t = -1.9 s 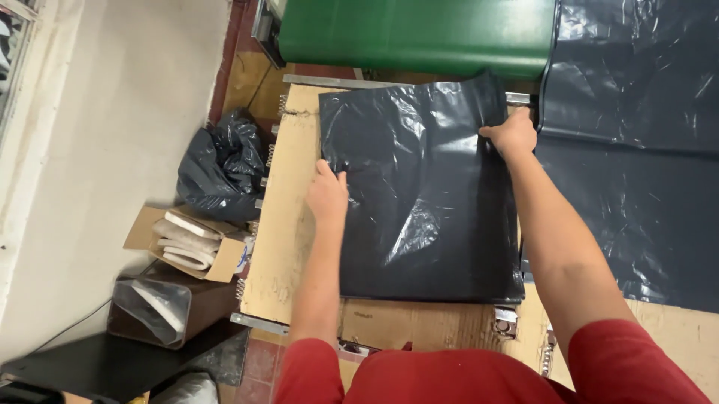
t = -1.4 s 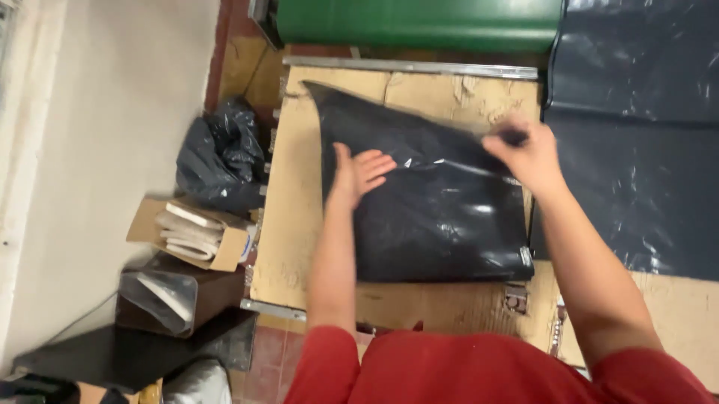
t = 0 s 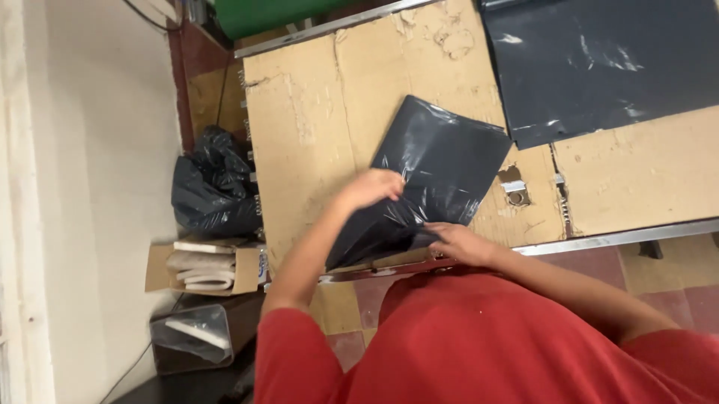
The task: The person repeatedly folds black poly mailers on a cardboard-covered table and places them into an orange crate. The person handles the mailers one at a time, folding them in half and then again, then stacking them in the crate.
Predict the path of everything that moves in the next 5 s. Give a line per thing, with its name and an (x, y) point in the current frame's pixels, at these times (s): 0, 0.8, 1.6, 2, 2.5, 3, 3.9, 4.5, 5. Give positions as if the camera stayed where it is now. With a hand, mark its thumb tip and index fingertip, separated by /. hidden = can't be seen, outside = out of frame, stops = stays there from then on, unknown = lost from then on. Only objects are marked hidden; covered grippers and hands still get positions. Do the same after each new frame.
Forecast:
black poly mailer: (425, 180) (433, 161) (390, 170) stops
black poly mailer: (601, 56) (601, 56) outside outside outside outside (612, 52) (638, 92) (620, 114)
left hand: (392, 175)/(399, 194) (373, 149)/(365, 160) (570, 55)/(557, 42) (569, 133)/(567, 74) (612, 133)/(595, 137) (620, 186)/(639, 157) (509, 28)/(508, 20) (509, 35)/(547, 51) (509, 96)/(495, 93)
right hand: (431, 243)/(426, 242) (500, 168)/(483, 185) (698, 56)/outside outside outside unknown

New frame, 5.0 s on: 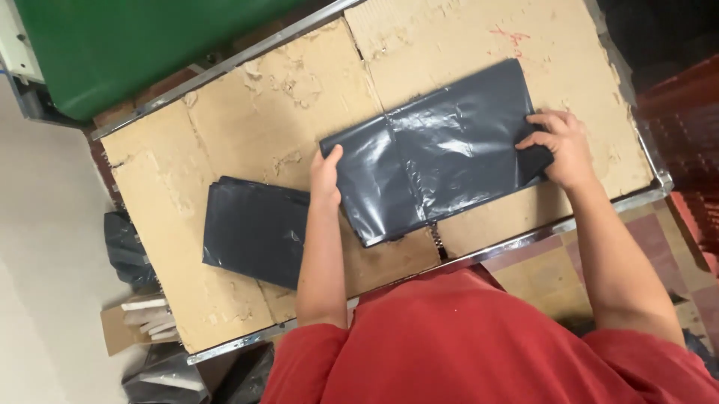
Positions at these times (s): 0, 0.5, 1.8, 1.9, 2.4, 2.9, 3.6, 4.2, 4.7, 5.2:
black poly mailer: (433, 151) (438, 143) (500, 174) (490, 191) (228, 254) (240, 255) (654, 267) outside outside outside
left hand: (337, 146)/(332, 138) (403, 227)/(399, 229) (466, 157)/(453, 149) (447, 201)/(430, 199) (186, 243)/(176, 248) (228, 215)/(206, 205) (594, 197)/(573, 108) outside outside outside
right hand: (545, 151)/(519, 146) (432, 234)/(411, 190) (517, 192)/(513, 195) (507, 201)/(509, 193) (282, 253)/(288, 249) (287, 258)/(304, 232) (640, 238)/(638, 235) outside outside outside

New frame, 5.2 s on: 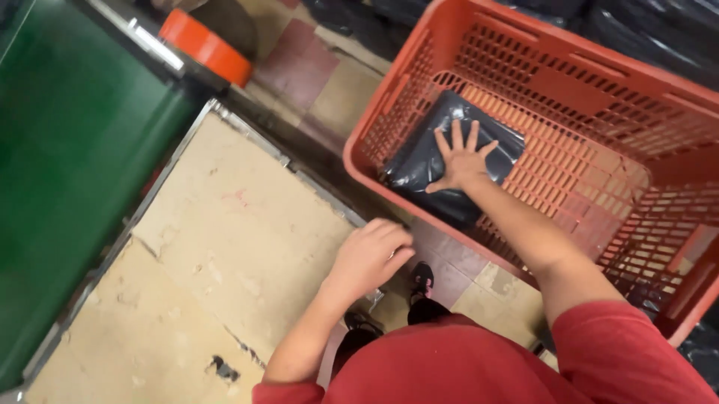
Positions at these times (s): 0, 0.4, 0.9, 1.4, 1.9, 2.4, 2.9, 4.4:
black poly mailer: (455, 159) (439, 167) (292, 294) hidden hidden hidden hidden hidden
left hand: (410, 253)/(409, 246) (297, 340)/(299, 339) outside outside (91, 400)/(98, 393) (75, 343)/(85, 336) (28, 356)/(55, 334) outside
right hand: (428, 193)/(436, 133) (414, 177)/(432, 130) (208, 312)/(201, 296) (176, 360)/(168, 336) (166, 314)/(167, 298) (124, 259)/(133, 253) (107, 233)/(119, 232) outside

